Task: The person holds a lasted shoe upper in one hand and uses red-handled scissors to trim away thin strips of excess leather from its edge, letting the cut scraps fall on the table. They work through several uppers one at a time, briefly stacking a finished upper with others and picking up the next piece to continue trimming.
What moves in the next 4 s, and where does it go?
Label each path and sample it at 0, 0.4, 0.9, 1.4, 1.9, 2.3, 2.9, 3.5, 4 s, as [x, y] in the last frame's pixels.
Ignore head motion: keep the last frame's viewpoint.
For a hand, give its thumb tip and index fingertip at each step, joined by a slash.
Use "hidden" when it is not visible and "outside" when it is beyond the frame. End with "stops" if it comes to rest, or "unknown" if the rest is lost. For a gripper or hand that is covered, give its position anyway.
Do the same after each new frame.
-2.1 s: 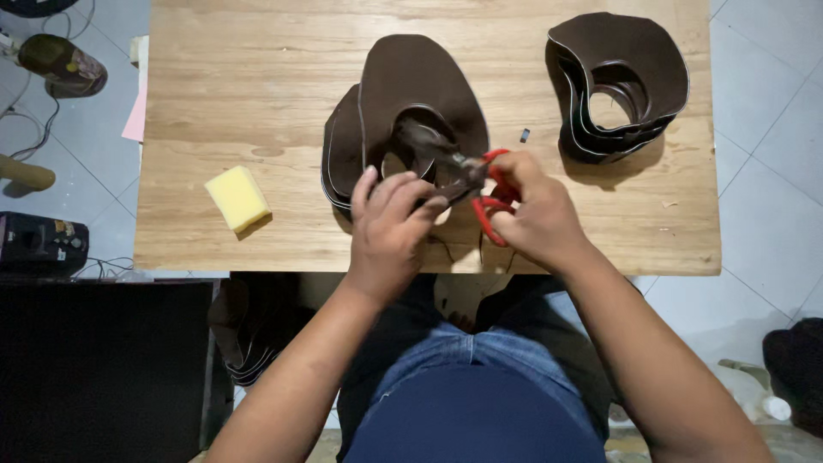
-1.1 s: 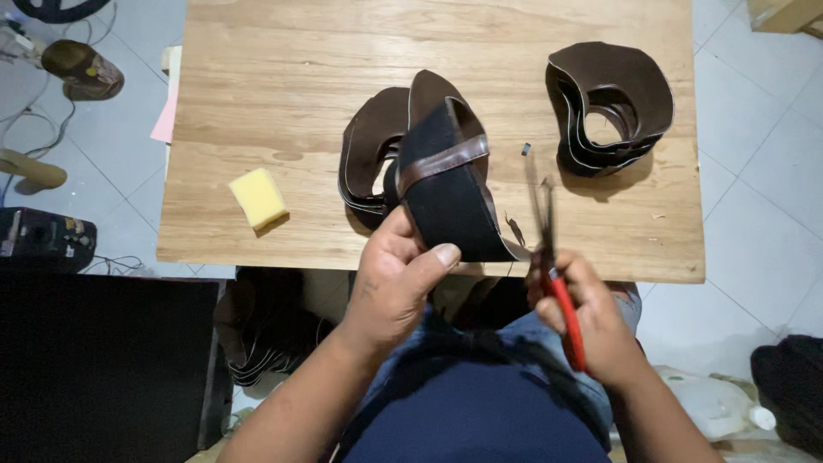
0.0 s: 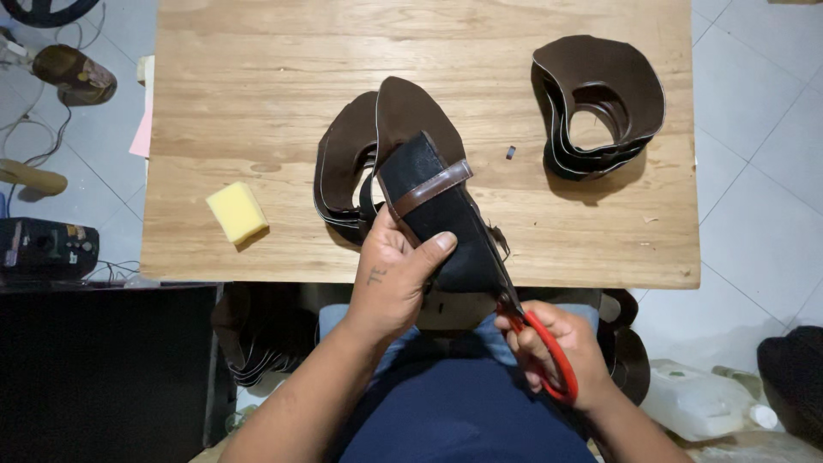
black and brown leather shoe upper: [440, 216] [446, 209] [436, 214] [429, 214] [441, 218] [445, 214] [447, 220] [461, 241] [460, 242]
left hand: [450, 237]/[440, 196] [459, 238]/[453, 198] [447, 236]/[442, 194] [445, 235]/[435, 190] [453, 241]/[449, 195] [451, 230]/[457, 199] [453, 236]/[450, 207] [472, 249]/[466, 219] [471, 251]/[466, 220]
right hand: [524, 328]/[500, 324] [523, 325]/[501, 321] [522, 330]/[497, 332] [527, 324]/[492, 336] [526, 321]/[498, 332] [504, 327]/[504, 311] [512, 322]/[491, 320] [513, 316]/[491, 313] [516, 315]/[491, 315]

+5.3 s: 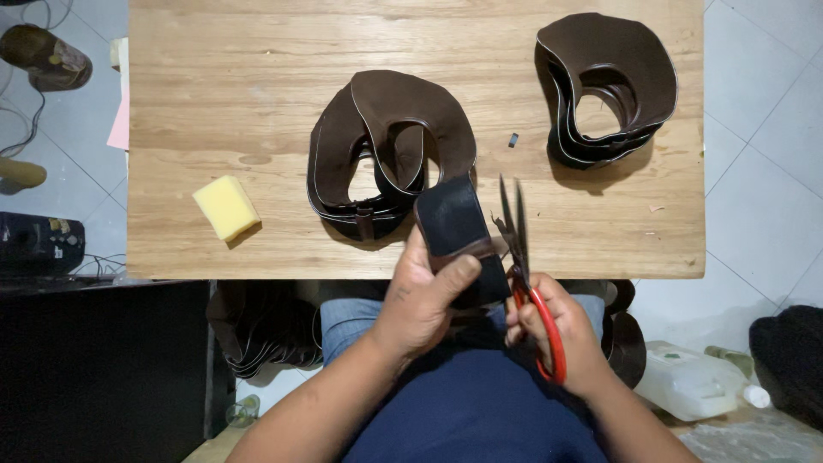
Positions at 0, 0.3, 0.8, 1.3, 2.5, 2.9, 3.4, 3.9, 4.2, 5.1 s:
red-handled scissors: [523, 280] [518, 294] [529, 289] [722, 215] [589, 185] [521, 282] [505, 298] stops
black and brown leather shoe upper: [459, 237] [454, 227] [456, 230] [578, 138] [615, 71] stops
black and brown leather shoe upper: [413, 129] [413, 129] [413, 129] [413, 129] [477, 186] [426, 217] [408, 219] [410, 221] [413, 221] [429, 225]
left hand: [471, 264]/[463, 214] [474, 237]/[467, 205] [462, 241]/[463, 208] [503, 285]/[488, 233] [496, 287]/[491, 244] [446, 242]/[433, 186] [427, 219]/[402, 187] [427, 220]/[399, 184] [430, 222]/[406, 188] [450, 237]/[438, 201]
right hand: [518, 303]/[507, 291] [511, 325]/[506, 297] [521, 317]/[518, 301] [632, 237]/[676, 208] [547, 246]/[557, 208] [522, 314]/[505, 291] [507, 327]/[498, 317] [501, 328]/[490, 316] [512, 327]/[491, 323] [513, 324]/[491, 322]

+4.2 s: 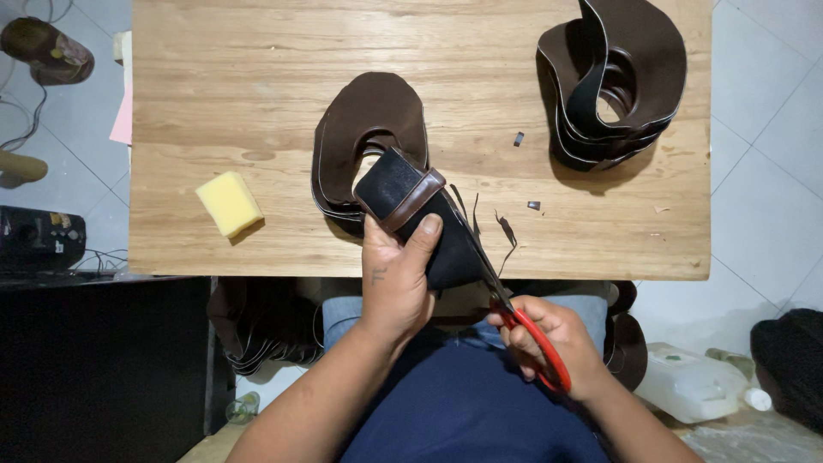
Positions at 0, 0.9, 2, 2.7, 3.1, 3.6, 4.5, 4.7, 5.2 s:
red-handled scissors: [504, 301] [506, 300] [537, 269] [534, 304] [536, 309] [522, 298] [519, 298] [517, 299] [518, 283]
black and brown leather shoe upper: [419, 219] [435, 223] [470, 214] [429, 207] [423, 206] [448, 225] [455, 236] [453, 234] [459, 237]
left hand: [435, 220]/[411, 186] [455, 235]/[443, 199] [503, 263]/[505, 237] [447, 217]/[444, 194] [440, 211]/[434, 189] [464, 234]/[457, 206] [472, 244]/[455, 201] [473, 246]/[457, 198] [482, 252]/[468, 204]
right hand: [515, 327]/[494, 322] [516, 324]/[494, 322] [512, 270]/[552, 254] [536, 354]/[533, 322] [540, 349]/[537, 324] [526, 333]/[520, 322] [519, 324]/[505, 315] [516, 326]/[505, 314] [517, 307]/[508, 307]

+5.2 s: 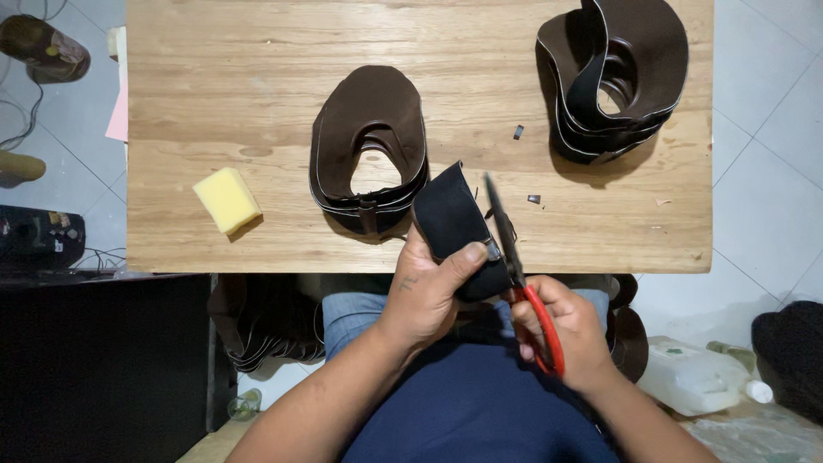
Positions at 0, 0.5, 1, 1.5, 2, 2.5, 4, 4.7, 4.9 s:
red-handled scissors: [518, 278] [525, 287] [574, 258] [765, 99] [616, 83] [610, 88] [513, 298] [510, 299] [508, 303]
black and brown leather shoe upper: [459, 231] [459, 219] [478, 226] [663, 51] [623, 51] stops
black and brown leather shoe upper: [368, 132] [368, 132] [368, 132] [368, 132] [368, 132] [368, 132] [436, 229] [427, 215] [426, 216]
left hand: [483, 246]/[468, 198] [478, 232]/[470, 200] [488, 261]/[494, 229] [442, 234]/[432, 203] [398, 222]/[382, 193] [372, 197]/[359, 182] [460, 251]/[451, 204] [441, 235]/[429, 186] [444, 237]/[426, 185]
right hand: [518, 302]/[508, 302] [519, 320]/[515, 298] [540, 308]/[553, 273] [689, 140]/[733, 108] [609, 112]/[639, 86] [613, 123]/[642, 85] [517, 327]/[502, 308] [513, 328]/[497, 314] [515, 329]/[495, 314]

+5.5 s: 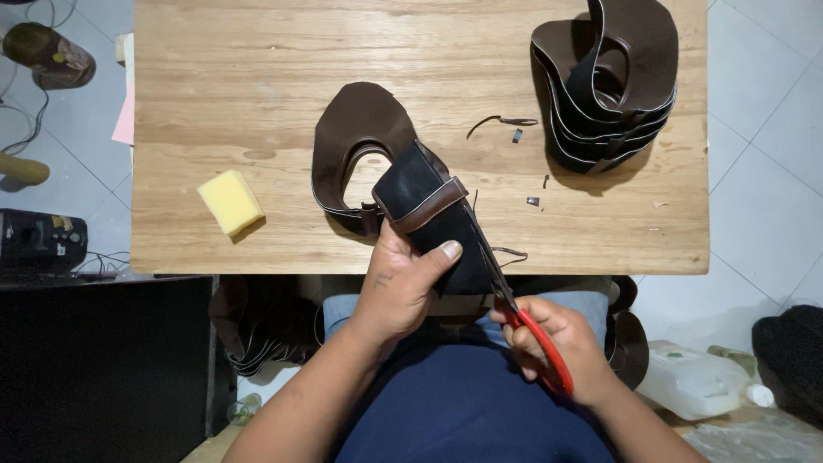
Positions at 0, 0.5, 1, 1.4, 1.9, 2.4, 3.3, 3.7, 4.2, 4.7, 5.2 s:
red-handled scissors: [511, 304] [507, 304] [510, 302] [513, 307] [505, 303] [498, 292] [587, 262] [526, 285] [526, 304] [514, 303] [512, 302]
black and brown leather shoe upper: [432, 219] [432, 222] [432, 222] [442, 229] [436, 222] [422, 217] [450, 219] [460, 223] [415, 210] [438, 233] [445, 250]
left hand: [456, 250]/[441, 202] [456, 256]/[445, 204] [456, 255]/[445, 206] [416, 224]/[430, 188] [436, 229]/[431, 195] [455, 230]/[434, 201] [477, 252]/[472, 224] [487, 259]/[477, 227] [432, 224]/[426, 193] [456, 244]/[444, 204] [458, 247]/[439, 206]
right hand: [518, 331]/[499, 319] [528, 322]/[494, 331] [527, 318]/[499, 328] [528, 325]/[502, 329] [520, 325]/[494, 329] [498, 329]/[526, 298] [531, 302]/[558, 268] [495, 283]/[528, 258] [528, 346]/[521, 315] [520, 331]/[506, 321] [518, 321]/[497, 318]

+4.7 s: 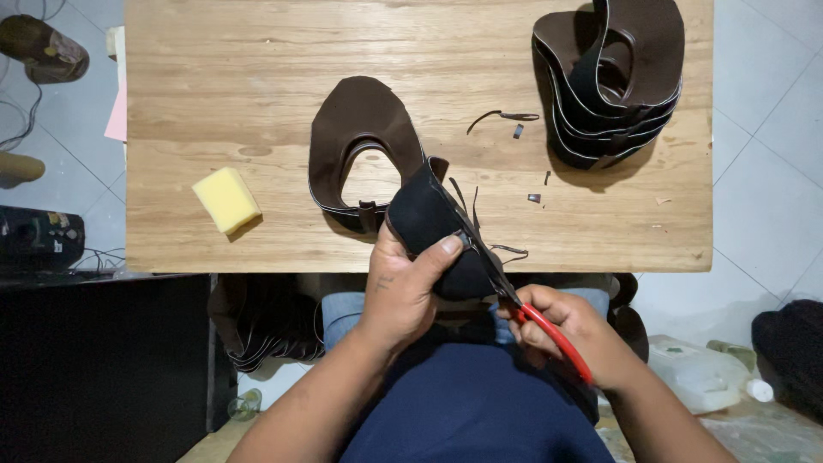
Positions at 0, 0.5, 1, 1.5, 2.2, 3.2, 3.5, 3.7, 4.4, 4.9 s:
red-handled scissors: [514, 301] [512, 299] [512, 301] [515, 296] [518, 290] [607, 254] [754, 112] [669, 64] [619, 76] [622, 86]
black and brown leather shoe upper: [437, 231] [445, 248] [446, 245] [458, 247] [450, 229] [500, 214] [683, 52] [646, 33] [635, 41] [635, 41]
left hand: [456, 242]/[443, 202] [458, 245]/[438, 204] [460, 247]/[442, 199] [477, 264]/[460, 215] [470, 240]/[459, 203] [523, 315]/[532, 268] [435, 239]/[412, 203] [389, 229]/[352, 202] [354, 201]/[318, 194] [336, 183]/[323, 195]
right hand: [520, 329]/[506, 319] [518, 319]/[497, 315] [522, 322]/[499, 317] [517, 315]/[502, 308] [513, 332]/[508, 294] [555, 308]/[581, 265] [692, 142]/[736, 106] [648, 86]/[684, 58] [612, 107]/[637, 67] [639, 119]/[652, 78]

